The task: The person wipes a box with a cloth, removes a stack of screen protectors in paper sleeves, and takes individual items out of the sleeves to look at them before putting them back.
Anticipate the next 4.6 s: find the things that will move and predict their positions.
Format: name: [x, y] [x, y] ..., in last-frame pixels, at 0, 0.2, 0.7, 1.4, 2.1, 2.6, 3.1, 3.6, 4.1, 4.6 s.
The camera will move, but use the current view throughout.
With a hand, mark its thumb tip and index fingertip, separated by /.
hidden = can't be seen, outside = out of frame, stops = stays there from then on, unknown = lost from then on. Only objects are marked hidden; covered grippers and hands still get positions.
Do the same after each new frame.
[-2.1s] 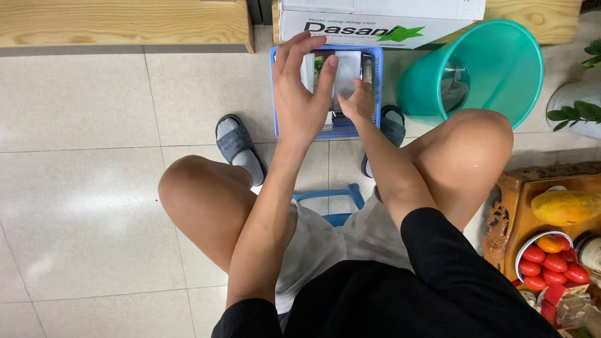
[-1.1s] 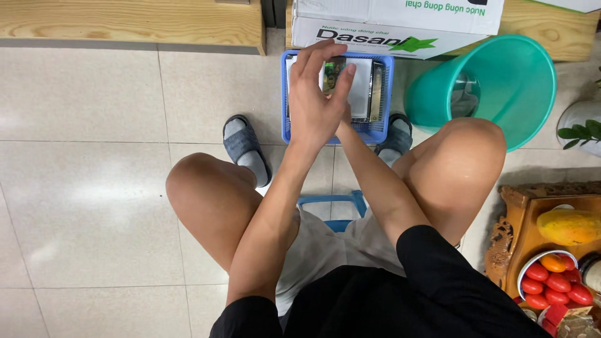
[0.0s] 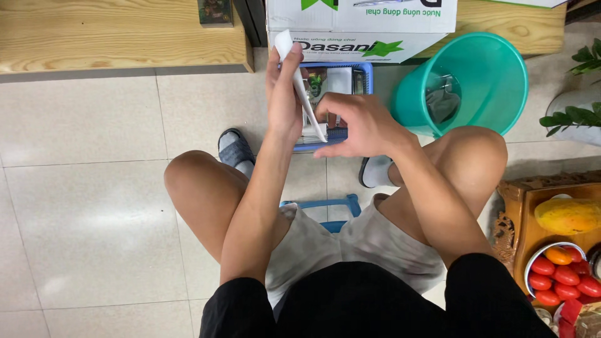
white paper sleeve: [300, 86] [309, 86] [320, 62] [326, 77] [336, 87] [323, 76] [308, 39] [293, 37] stops
black screen protector with gorilla print: hidden hidden hidden hidden [380, 61] [428, 34] [345, 71] [333, 69] stops
left hand: [299, 48]/[292, 48] [305, 45]/[304, 41] [343, 75]/[312, 32] [333, 100]/[335, 44] [356, 109]/[348, 54] [346, 83]/[318, 35] [308, 46]/[316, 68] [306, 50]/[312, 66] stops
right hand: [314, 152]/[324, 121] [319, 139]/[326, 123] [351, 75]/[351, 78] [347, 74]/[346, 77] [363, 99]/[361, 29] [477, 31]/outside [369, 61]/[323, 67] [361, 57]/[309, 73] stops

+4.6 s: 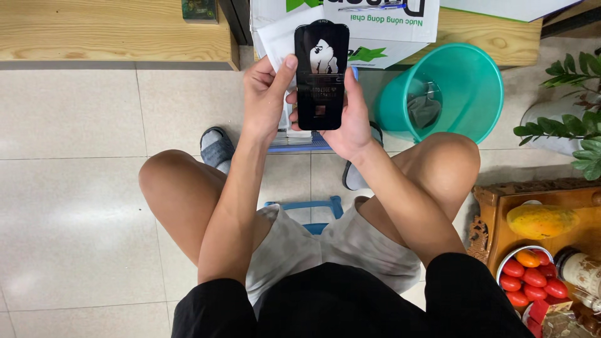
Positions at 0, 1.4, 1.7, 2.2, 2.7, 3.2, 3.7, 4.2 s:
white paper sleeve: [279, 43] [291, 57] [289, 51] [279, 56] [278, 55] [275, 52] [276, 50] [300, 69]
black screen protector with gorilla print: [320, 75] [327, 66] [316, 57] [306, 59] [307, 61] [310, 62] [311, 61] [327, 57]
left hand: [295, 58]/[298, 74] [267, 47]/[287, 62] [302, 59]/[311, 56] [286, 53]/[296, 58] [287, 54]/[295, 62] [290, 54]/[295, 66] [291, 56]/[301, 61] [317, 72]/[309, 82]
right hand: [350, 69]/[296, 81] [346, 78]/[321, 65] [309, 85]/[333, 46] [337, 71]/[331, 47] [337, 71]/[331, 51] [339, 74]/[335, 55] [340, 73]/[335, 56] [311, 84]/[346, 39]

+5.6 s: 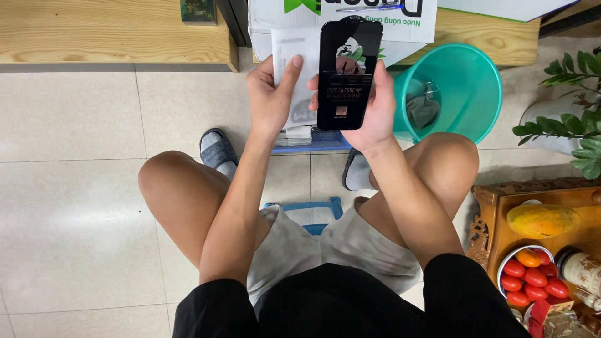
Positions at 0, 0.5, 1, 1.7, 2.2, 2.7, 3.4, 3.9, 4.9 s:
white paper sleeve: [300, 75] [310, 67] [303, 69] [308, 76] [303, 74] [305, 76] [304, 78] [309, 81] [333, 116]
black screen protector with gorilla print: [347, 74] [410, 49] [365, 62] [351, 62] [332, 70] [322, 99] [327, 85] [328, 109] [365, 70]
left hand: [295, 59]/[296, 76] [312, 74]/[307, 65] [305, 72]/[303, 63] [300, 81]/[310, 67] [309, 75]/[309, 67] [305, 69]/[303, 72] [315, 79]/[312, 66] [300, 75]/[314, 59] [328, 104]/[327, 114]
right hand: [379, 63]/[331, 66] [454, 49]/[382, 25] [384, 73]/[351, 61] [364, 65]/[340, 58] [349, 82]/[331, 68] [337, 112]/[318, 93] [354, 100]/[323, 75] [326, 128]/[317, 87] [400, 73]/[353, 56]

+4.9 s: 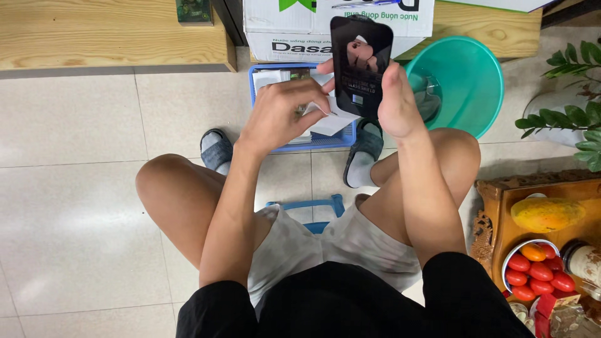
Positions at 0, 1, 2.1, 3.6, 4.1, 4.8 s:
white paper sleeve: [331, 115] [320, 120] [316, 139] [297, 70] [294, 66] [316, 105]
black screen protector with gorilla print: [361, 68] [339, 63] hidden [301, 26] hidden hidden
left hand: [325, 102]/[324, 113] [328, 94]/[323, 94] [285, 63]/[284, 65] [297, 68]/[301, 65] [293, 63]/[295, 61] [256, 57]/[256, 48]
right hand: [396, 70]/[349, 53] [379, 47]/[333, 36] [321, 148]/[326, 134] [308, 123]/[334, 59] [319, 87]/[316, 92] [328, 113]/[328, 119]

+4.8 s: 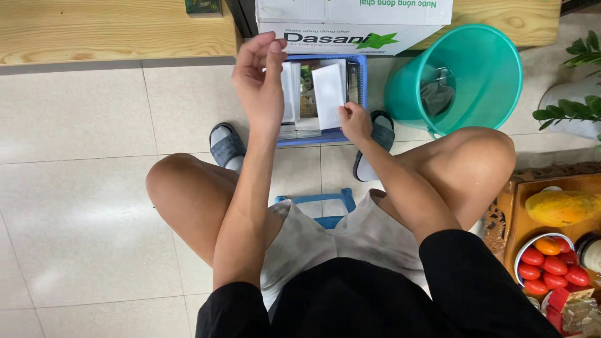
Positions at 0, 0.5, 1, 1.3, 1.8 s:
white paper sleeve: [329, 96] [334, 85] stops
left hand: [272, 44]/[271, 35] [293, 52]/[294, 47] [290, 53]/[271, 37] [285, 53]/[264, 36] [285, 52]/[266, 37]
right hand: [338, 104]/[338, 111] [343, 98]/[343, 99] [333, 98]/[344, 89] [315, 93]/[327, 78] [289, 91]/[295, 74]

